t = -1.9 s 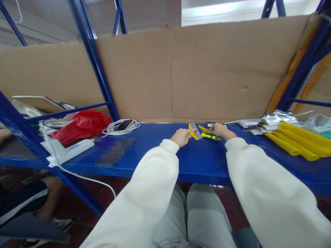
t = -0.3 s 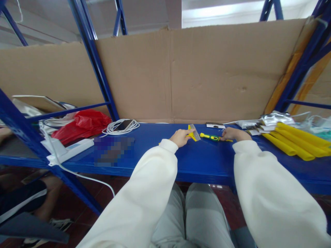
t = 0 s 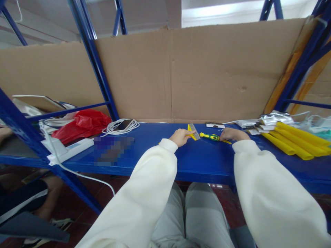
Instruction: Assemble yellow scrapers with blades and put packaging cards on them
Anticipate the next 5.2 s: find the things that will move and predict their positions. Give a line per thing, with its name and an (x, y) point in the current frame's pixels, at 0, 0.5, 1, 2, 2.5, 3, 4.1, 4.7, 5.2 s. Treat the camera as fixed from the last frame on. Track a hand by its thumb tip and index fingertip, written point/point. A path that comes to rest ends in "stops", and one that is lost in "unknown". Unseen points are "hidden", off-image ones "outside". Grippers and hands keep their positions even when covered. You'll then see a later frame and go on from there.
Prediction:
yellow blade clamp plate: (226, 141) (221, 137) (212, 123) (194, 132) (194, 133) (195, 132) (193, 129) stops
left hand: (189, 137)/(195, 131) (190, 136)/(195, 131) (190, 137)/(195, 130) (191, 138)/(190, 123) (190, 137)/(190, 122) (191, 136)/(193, 129) (188, 134)/(191, 125) stops
right hand: (218, 140)/(221, 140) (219, 137)/(222, 137) (207, 121)/(212, 124) (193, 128)/(196, 131) (190, 128)/(197, 129) (191, 128)/(198, 127) (191, 131)/(195, 133) (191, 130)/(194, 132) (191, 133)/(196, 133)

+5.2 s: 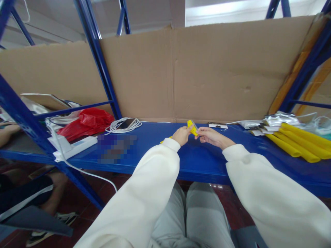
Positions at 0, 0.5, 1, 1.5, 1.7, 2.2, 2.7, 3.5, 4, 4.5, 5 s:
yellow scraper with blade: (191, 130) (193, 131) (194, 132) (196, 135) (197, 134) (196, 135) (197, 136) (198, 135) (199, 137) stops
yellow blade clamp plate: (192, 128) (195, 129) (197, 132) (198, 134) (198, 133) (198, 135) (199, 135) (200, 135) stops
left hand: (188, 133)/(193, 126) (191, 134)/(195, 129) (192, 136)/(196, 127) (194, 137)/(198, 134) (194, 137)/(198, 133) (193, 138)/(198, 132) (194, 139)/(197, 133) (195, 139)/(199, 131) (195, 139)/(202, 135) stops
right hand: (193, 133)/(198, 133) (194, 131)/(195, 132) (195, 130)/(195, 131) (198, 130)/(196, 131) (198, 131)/(197, 131) (200, 130)/(202, 130) (213, 124)/(213, 126) (232, 131)/(229, 128) (227, 133)/(223, 130) unknown

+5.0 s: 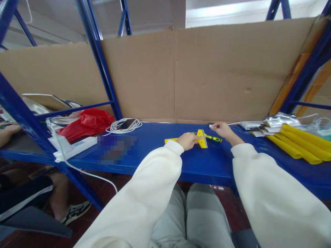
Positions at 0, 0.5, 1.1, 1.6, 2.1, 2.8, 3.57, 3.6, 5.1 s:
yellow scraper with blade: (200, 139) (200, 140) (201, 140) (201, 140) (200, 136) (196, 131) (197, 130) (198, 131) (199, 134)
yellow blade clamp plate: (202, 138) (202, 140) (202, 140) (202, 140) (202, 136) (197, 131) hidden hidden hidden
left hand: (196, 142)/(202, 138) (196, 142)/(202, 139) (196, 142)/(202, 137) (196, 142)/(202, 138) (196, 139)/(201, 135) (192, 135)/(195, 127) (193, 135)/(195, 126) (193, 135)/(196, 126) (194, 138)/(198, 130)
right hand: (210, 127)/(211, 129) (199, 132)/(200, 133) (199, 131)/(199, 133) (199, 132)/(200, 133) (202, 127)/(203, 125) (195, 135)/(197, 134) (197, 126)/(200, 129) (201, 125)/(202, 129) (227, 135)/(226, 134)

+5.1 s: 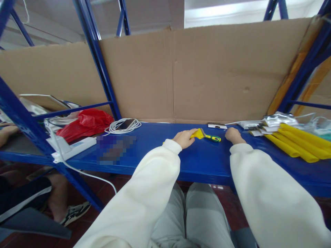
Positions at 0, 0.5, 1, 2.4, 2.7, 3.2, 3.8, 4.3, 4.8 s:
yellow scraper with blade: (198, 134) (198, 134) (195, 128) (185, 132) stops
left hand: (192, 138)/(197, 129) (193, 138)/(197, 129) (191, 133)/(195, 125) stops

